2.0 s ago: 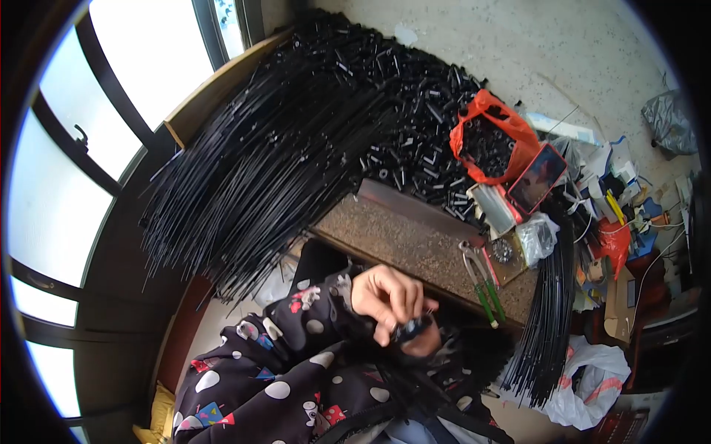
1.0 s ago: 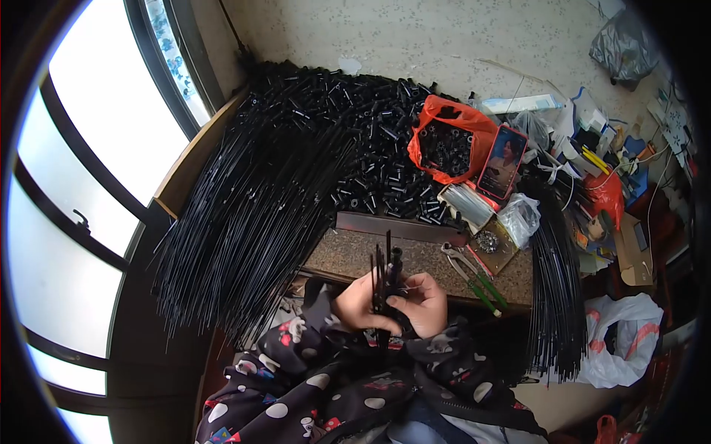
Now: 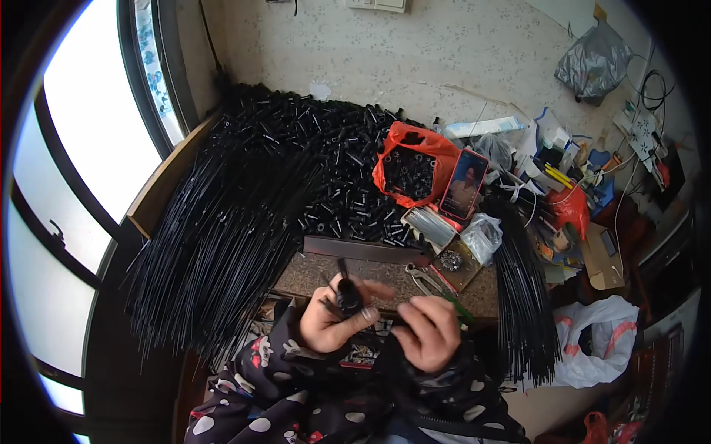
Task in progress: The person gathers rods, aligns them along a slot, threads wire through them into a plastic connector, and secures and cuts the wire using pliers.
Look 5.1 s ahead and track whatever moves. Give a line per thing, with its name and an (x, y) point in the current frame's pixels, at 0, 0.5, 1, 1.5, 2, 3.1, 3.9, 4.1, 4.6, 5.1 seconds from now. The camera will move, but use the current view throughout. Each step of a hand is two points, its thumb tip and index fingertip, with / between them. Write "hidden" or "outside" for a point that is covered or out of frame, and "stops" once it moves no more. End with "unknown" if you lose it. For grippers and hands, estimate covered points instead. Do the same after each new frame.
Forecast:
green-handled pliers: (435, 289) (412, 295) (386, 327) (381, 317) (370, 342) (374, 326) (394, 304) (394, 299) (365, 336) (374, 328)
bundle of black umbrella ribs: (345, 297) (333, 272) (308, 279) (298, 266) (292, 276) (291, 278) (284, 275) (289, 272) (305, 273) (313, 271)
left hand: (365, 313)/(366, 296) (372, 323)/(349, 229) (339, 340)/(337, 235) (332, 325)/(321, 245) (317, 341)/(330, 258) (346, 315)/(331, 274) (311, 304)/(317, 286) (302, 290)/(315, 276) (328, 286)/(334, 266) (359, 308)/(342, 265)
right hand: (397, 319)/(404, 306) (420, 342)/(425, 328) (404, 362)/(407, 348) (397, 366)/(387, 349) (386, 391)/(368, 369) (367, 352)/(370, 337) (422, 339)/(416, 327) (413, 350)/(412, 333) (368, 374)/(360, 348) (386, 335)/(390, 312)

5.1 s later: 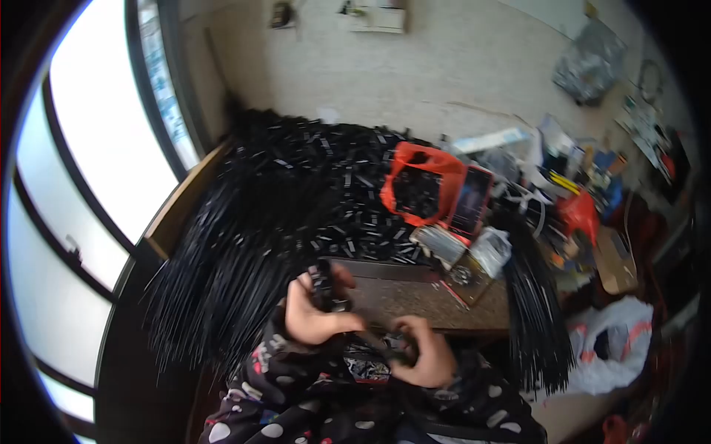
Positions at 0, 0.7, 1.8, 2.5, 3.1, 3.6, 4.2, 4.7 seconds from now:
green-handled pliers: (383, 341) (388, 349) (454, 269) (470, 244) (470, 279) (445, 276) (394, 350) (387, 339)
bundle of black umbrella ribs: (323, 289) (336, 288) (368, 281) (367, 299) (390, 314) (332, 298) (330, 294) (314, 294)
left hand: (365, 321)/(350, 283) (374, 331)/(360, 289) (409, 306)/(393, 269) (402, 323)/(393, 292) (424, 341)/(408, 291) (374, 329)/(368, 273) (372, 313)/(355, 300) (365, 314)/(348, 296)
right hand: (395, 347)/(398, 326) (394, 362)/(394, 339) (461, 273)/(463, 265) (467, 273)/(473, 263) (407, 326)/(422, 312) (421, 335)/(421, 322) (400, 375)/(386, 369) (390, 365)/(389, 337)

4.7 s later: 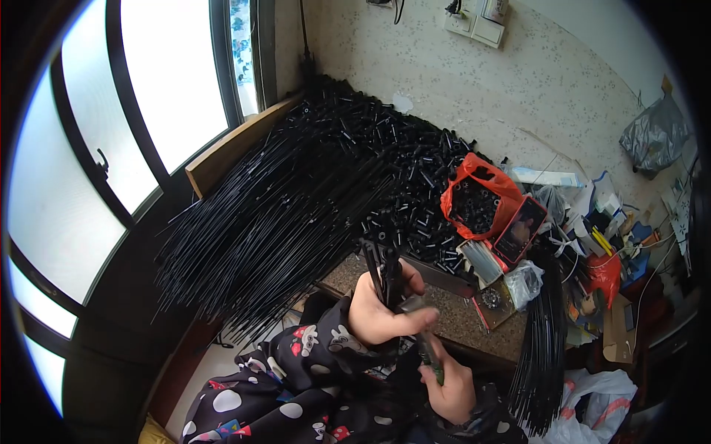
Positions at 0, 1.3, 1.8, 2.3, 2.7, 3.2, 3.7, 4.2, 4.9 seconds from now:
green-handled pliers: (427, 342) (461, 318) (461, 310) stops
bundle of black umbrella ribs: (387, 282) (335, 302) (477, 358) (443, 326) (477, 307) (486, 316) (436, 332) (429, 353) (448, 346)
black plastic ring connector: hidden hidden hidden hidden hidden hidden (459, 303) (450, 332) (463, 318)
left hand: (435, 316)/(420, 293) (249, 234)/(274, 244) (381, 337)/(393, 349) (457, 330)/(457, 314) (482, 244)/(480, 238) (474, 205)/(475, 197) (448, 300)/(460, 291) (442, 334)/(453, 329) (459, 327)/(456, 315)
right hand: (423, 368)/(430, 341) (460, 341)/(479, 329) (588, 367)/(580, 339) (466, 320)/(468, 314) (506, 293)/(503, 290) (515, 299)/(513, 295) (464, 318)/(462, 312) (456, 335)/(455, 314) (462, 325)/(464, 312)

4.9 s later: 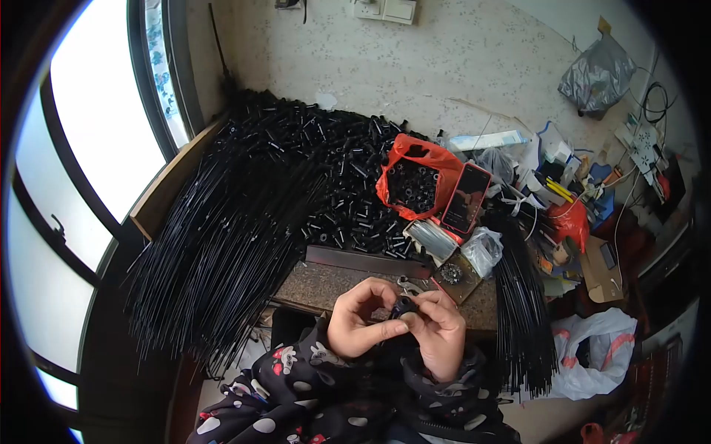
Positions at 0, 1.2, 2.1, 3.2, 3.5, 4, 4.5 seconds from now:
green-handled pliers: (414, 289) (414, 289) (391, 331) (392, 352) (405, 316) (393, 339) (454, 256)
bundle of black umbrella ribs: (394, 339) (349, 314) (332, 308) (336, 305) (338, 302) (356, 303) (363, 300)
black plastic ring connector: (403, 307) (348, 305) (336, 296) (335, 294) (333, 291) (352, 293) (362, 294)
left hand: (401, 317)/(396, 306) (363, 316)/(371, 306) (327, 274)/(356, 263) (372, 331)/(361, 279) (377, 330)/(364, 274) (391, 302)/(381, 281) (403, 305)/(388, 267)
right hand: (404, 315)/(404, 301) (430, 323)/(435, 310) (420, 368)/(421, 355) (400, 385)/(388, 369) (388, 363)/(389, 339) (393, 373)/(382, 362) (456, 279)/(462, 272)

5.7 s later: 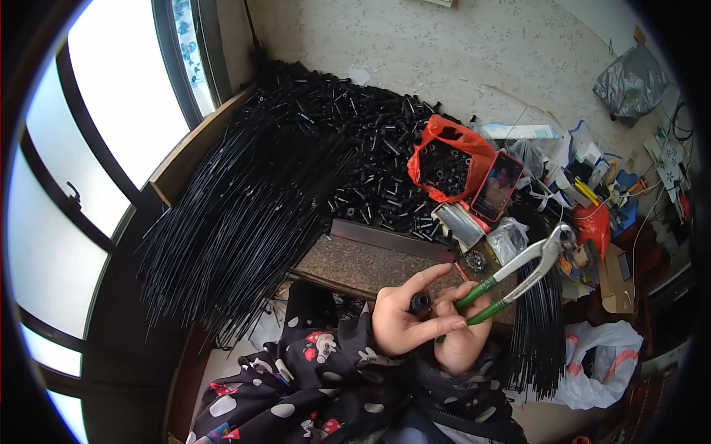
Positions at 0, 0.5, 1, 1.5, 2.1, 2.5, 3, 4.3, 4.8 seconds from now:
green-handled pliers: (517, 275) (524, 295) (514, 288) (504, 280) (411, 333) (406, 321) (420, 283) (424, 279) (424, 279)
bundle of black umbrella ribs: (420, 312) (414, 330) (413, 313) (411, 316) (366, 289) (352, 281) (348, 282) (269, 218) hidden
black plastic ring connector: (420, 302) (414, 324) (413, 303) (411, 307) (365, 279) (348, 271) (349, 273) hidden hidden
left hand: (458, 325)/(447, 263) (448, 347)/(444, 280) (451, 327)/(440, 271) (440, 336)/(444, 269) (406, 297)/(399, 271) (395, 285)/(389, 256) (386, 280)/(392, 247) (294, 225)/(289, 223) (270, 213)/(269, 209)

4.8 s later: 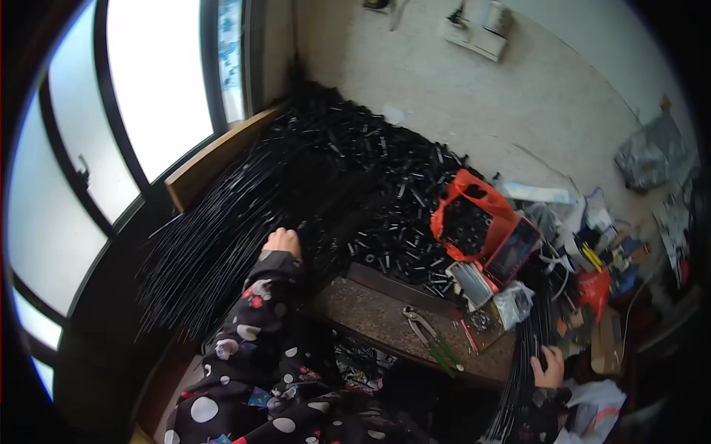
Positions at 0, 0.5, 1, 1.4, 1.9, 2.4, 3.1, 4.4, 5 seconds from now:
bundle of black umbrella ribs: hidden (276, 224) (405, 149) (440, 224) (440, 315) (406, 331) (405, 314) (431, 312) (443, 300)
left hand: (289, 245)/(288, 240) (288, 233)/(276, 230) (417, 152)/(418, 166) (449, 243)/(455, 241) (441, 337)/(452, 330) (398, 358)/(411, 342) (393, 359)/(412, 357) (422, 364)/(436, 353) (447, 343)/(459, 335)
right hand: (535, 360)/(545, 349) (426, 349)/(428, 335) (442, 353)/(442, 340) (434, 362)/(453, 334) (451, 331)/(424, 319) (485, 283)/(441, 275) (456, 280)/(444, 271) (425, 355)/(425, 317) (480, 280)/(480, 279)

